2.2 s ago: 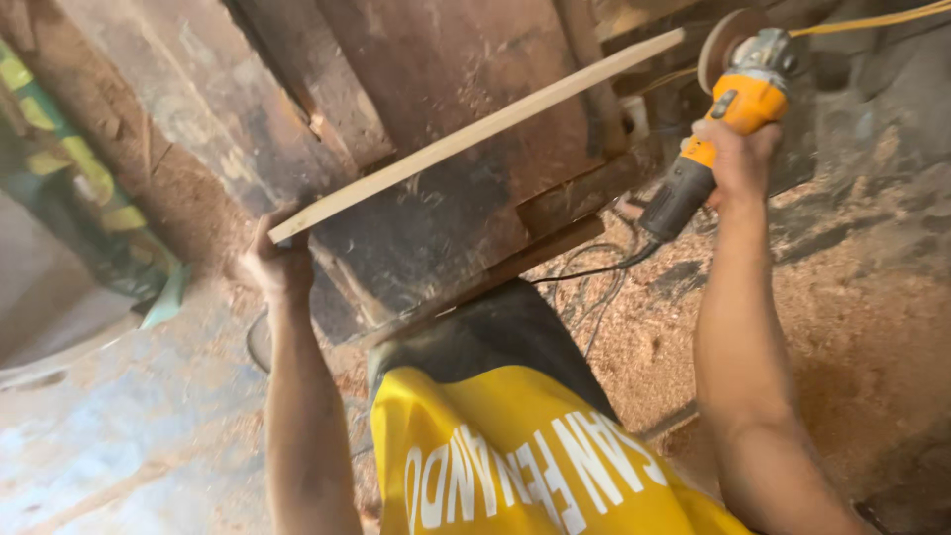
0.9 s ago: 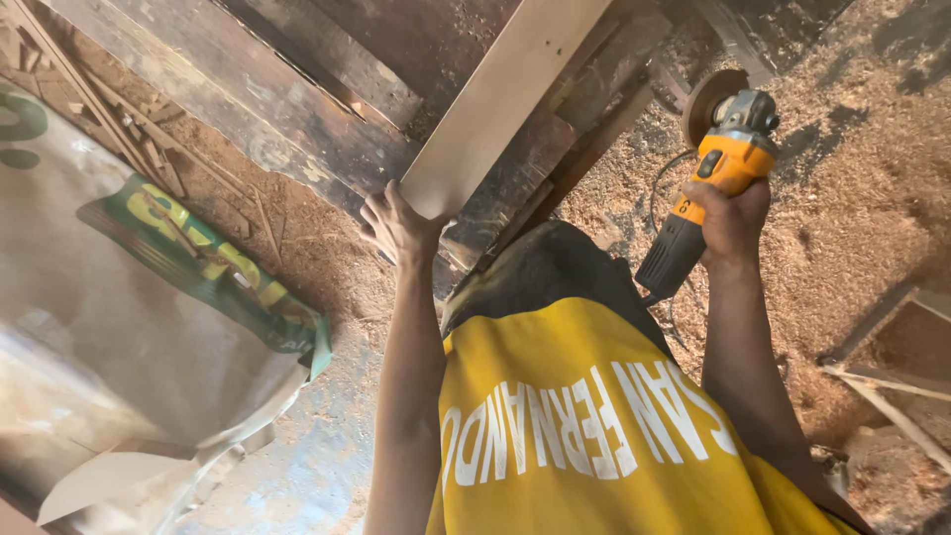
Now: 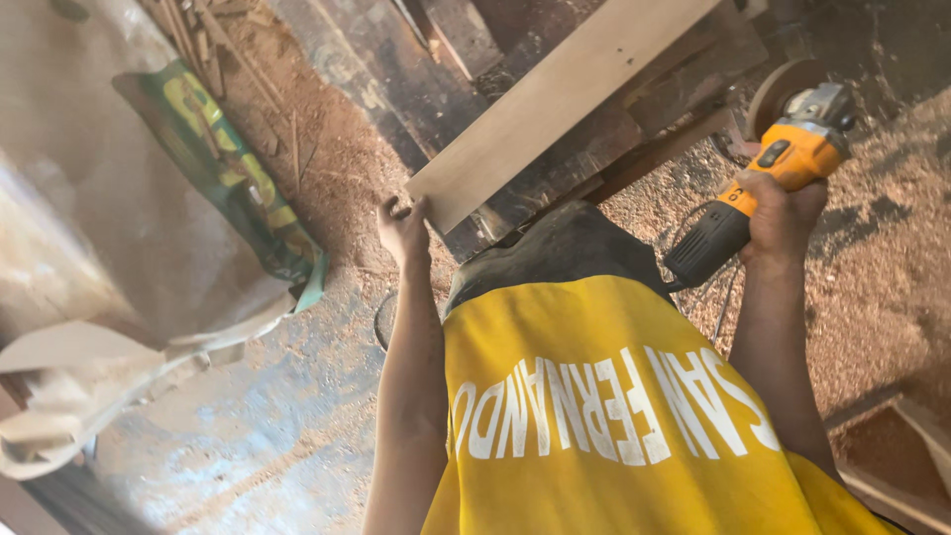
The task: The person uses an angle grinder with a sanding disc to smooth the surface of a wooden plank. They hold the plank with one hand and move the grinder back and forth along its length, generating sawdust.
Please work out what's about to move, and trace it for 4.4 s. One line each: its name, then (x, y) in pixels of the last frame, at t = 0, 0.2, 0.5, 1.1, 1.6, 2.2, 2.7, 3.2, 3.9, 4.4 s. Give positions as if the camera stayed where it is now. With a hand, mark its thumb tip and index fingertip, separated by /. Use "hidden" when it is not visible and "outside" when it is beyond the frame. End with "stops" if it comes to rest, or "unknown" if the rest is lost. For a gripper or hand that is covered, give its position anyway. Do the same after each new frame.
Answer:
orange angle grinder: (770, 175) (774, 152) (780, 127) (759, 102) (725, 104) (684, 147) (576, 166) (347, 199) (195, 227) (245, 212)
pale wooden plank: (565, 97) (588, 77) (579, 71) (561, 65) (537, 103) (478, 109) (236, 203) (76, 268) outside outside
left hand: (425, 200)/(394, 199) (472, 195)/(417, 150) (494, 201)/(423, 146) (495, 202)/(427, 144) (483, 244)/(421, 204) (454, 274)/(391, 243) (330, 277)/(307, 304) (207, 318)/(202, 349) (22, 351)/outside (232, 302)/(222, 315)
right hand: (746, 175)/(779, 143) (754, 152)/(788, 118) (757, 126)/(804, 79) (748, 90)/(761, 72) (712, 101)/(714, 90) (700, 127)/(683, 100) (584, 168)/(563, 154) (339, 191)/(332, 180) (183, 229)/(188, 218) (239, 215)/(239, 200)

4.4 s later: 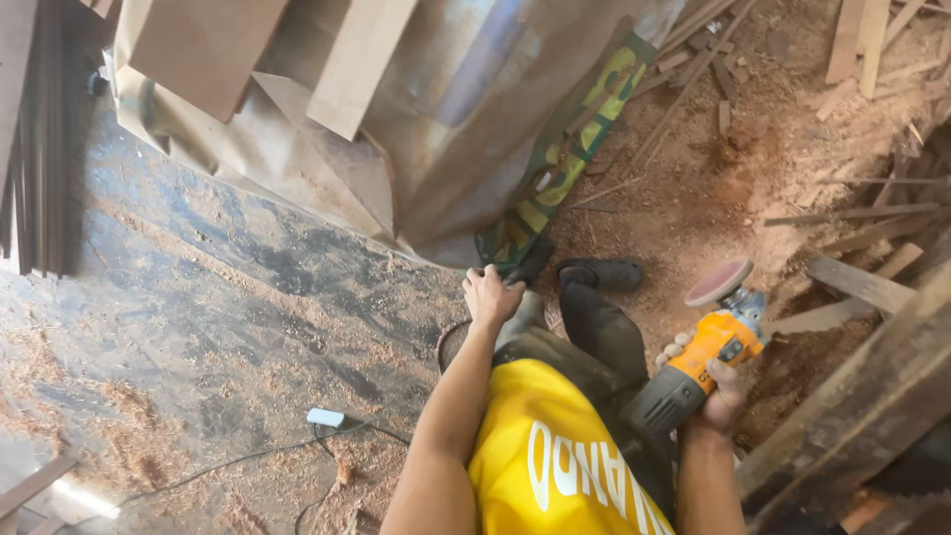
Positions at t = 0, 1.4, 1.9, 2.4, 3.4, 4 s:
orange angle grinder: (703, 354) outside outside outside outside outside
brown wooden plank: hidden hidden outside outside (928, 328) (882, 251)
stack of thin wooden boards: hidden outside outside (847, 252) (862, 262) (767, 245)
right hand: (714, 365)/(699, 331) outside outside outside outside outside

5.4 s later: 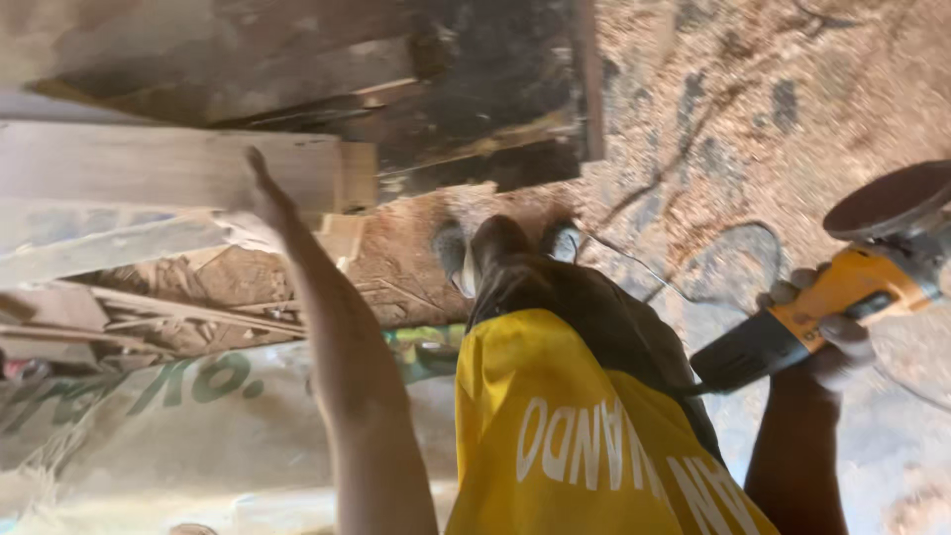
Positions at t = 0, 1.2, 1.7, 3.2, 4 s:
orange angle grinder: (835, 297) (785, 183) (766, 145) (724, 126) (677, 133)
brown wooden plank: (163, 166) (483, 148) (530, 189) (466, 176) (511, 226)
stack of thin wooden boards: (223, 220) (326, 345) stops
left hand: (245, 159)/(204, 218) (503, 292)/(460, 266) (497, 275)/(435, 253) (502, 215)/(443, 187) (557, 226)/(482, 215)
right hand: (823, 318)/(815, 277) (794, 204)/(764, 145) (784, 165)/(734, 115) (736, 138)/(703, 99) (688, 146)/(645, 106)

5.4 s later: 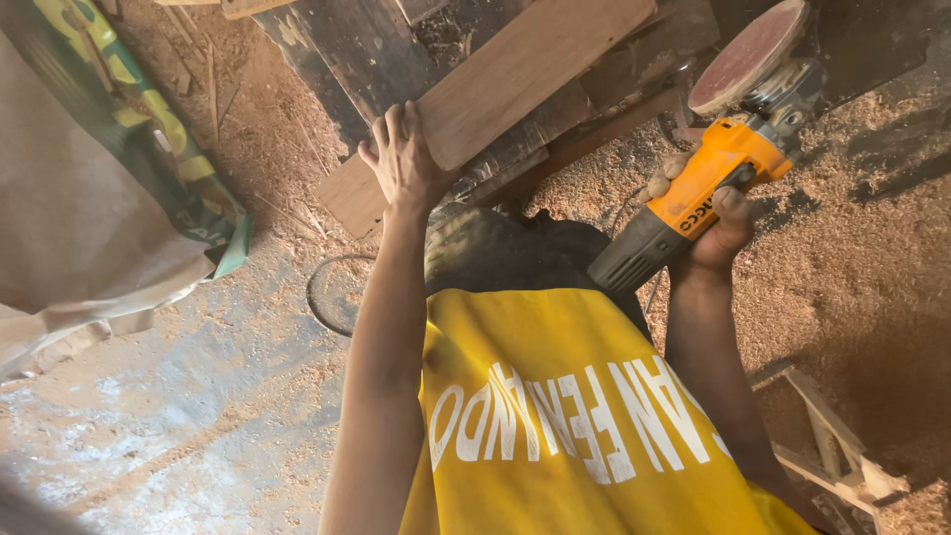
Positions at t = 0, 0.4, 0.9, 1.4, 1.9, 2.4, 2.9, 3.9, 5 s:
orange angle grinder: (704, 178) (699, 167) (688, 158) (658, 152) (597, 114) (600, 93) (710, 30) (702, 36) (601, 109)
brown wooden plank: (490, 101) (484, 111) (484, 111) (484, 111) (463, 72) (492, 73) (519, 53) (517, 48) (514, 27)
left hand: (464, 172)/(406, 102) (577, 228)/(542, 161) (639, 267)/(613, 220) (625, 271)/(616, 238) (444, 131)/(418, 89) (438, 145)/(416, 111) (430, 143)/(410, 110) (427, 142)/(406, 109) (414, 135)/(387, 101)
right hand: (725, 193)/(698, 150) (714, 179)/(690, 136) (714, 161)/(700, 124) (631, 181)/(667, 121) (569, 141)/(614, 80) (587, 129)/(618, 53) (677, 66)/outside (669, 60)/outside (589, 138)/(649, 74)

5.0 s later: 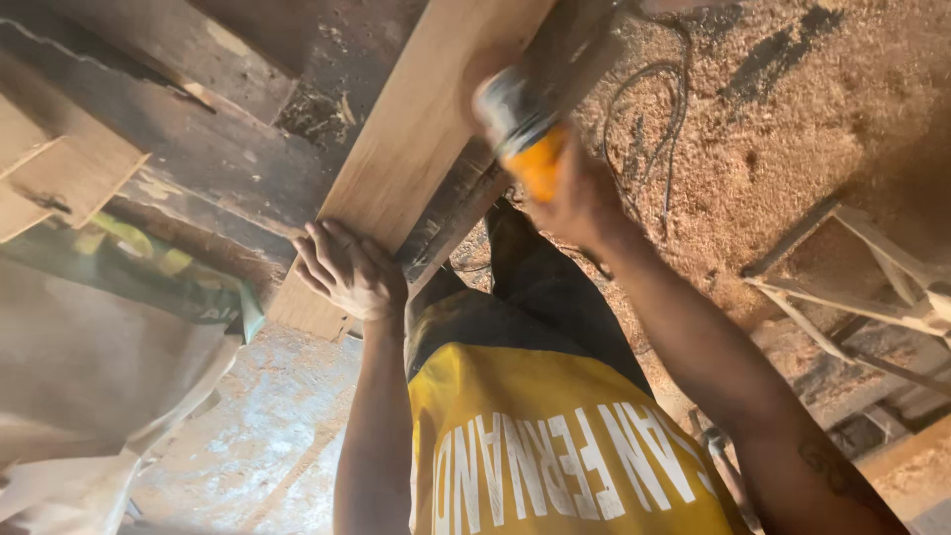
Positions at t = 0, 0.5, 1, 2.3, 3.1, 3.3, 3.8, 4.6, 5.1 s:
orange angle grinder: (535, 156) (590, 80) (475, 161) (557, 105) (494, 141) (570, 51) (479, 176) (466, 145) (500, 82)
brown wooden plank: (413, 137) (414, 133) (415, 140) (406, 124) (410, 121) (400, 123) (404, 131) (386, 144) (374, 142)
left hand: (361, 238)/(323, 218) (356, 242)/(321, 220) (360, 240)/(323, 219) (351, 240)/(315, 219) (350, 233)/(314, 213) (351, 233)/(315, 212) (350, 231)/(314, 210) (344, 225)/(312, 205) (339, 231)/(324, 208)
right hand: (533, 186)/(573, 109) (579, 119)/(629, 38) (499, 191)/(506, 107) (555, 139)/(588, 56) (514, 168)/(524, 73) (557, 91)/(594, 3) (493, 204)/(504, 119) (470, 184)/(493, 96) (500, 128)/(527, 40)

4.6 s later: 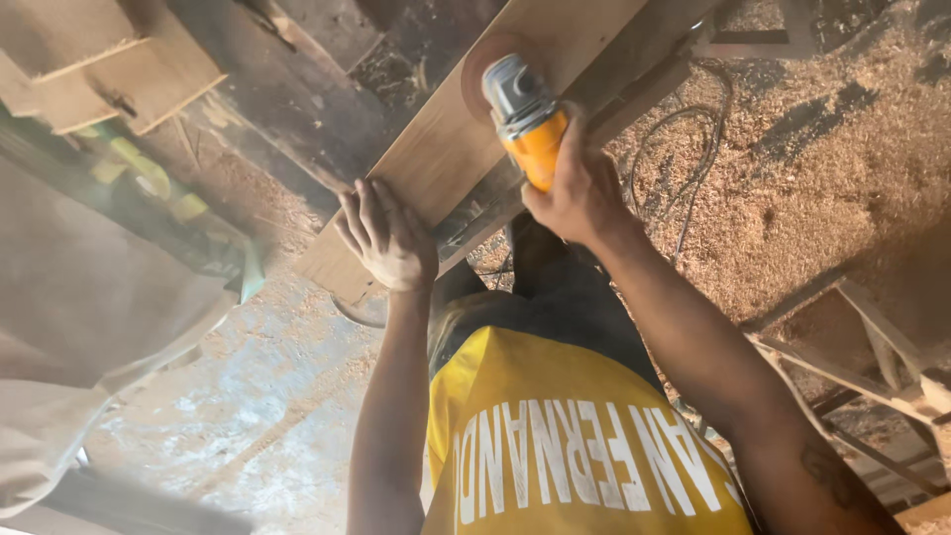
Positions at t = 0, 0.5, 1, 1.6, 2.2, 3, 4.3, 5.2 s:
orange angle grinder: (538, 146) (577, 90) (536, 125) (663, 61) (671, 48) (742, 212) (667, 135) (770, 48)
brown wooden plank: (464, 134) (461, 129) (463, 120) (472, 113) (466, 113) (563, 21) (585, 102) (592, 67)
left hand: (403, 205)/(375, 181) (397, 210)/(386, 186) (392, 208)/(379, 180) (388, 211)/(378, 184) (383, 214)/(373, 188) (584, 51)/outside (507, 170)/(470, 128) (478, 164)/(453, 137)
right hand: (534, 183)/(575, 102) (569, 133)/(612, 53) (539, 166)/(577, 74) (624, 98)/(689, 19) (643, 90)/outside (719, 220)/(745, 185) (640, 176)/(677, 125) (738, 71)/(808, 10)

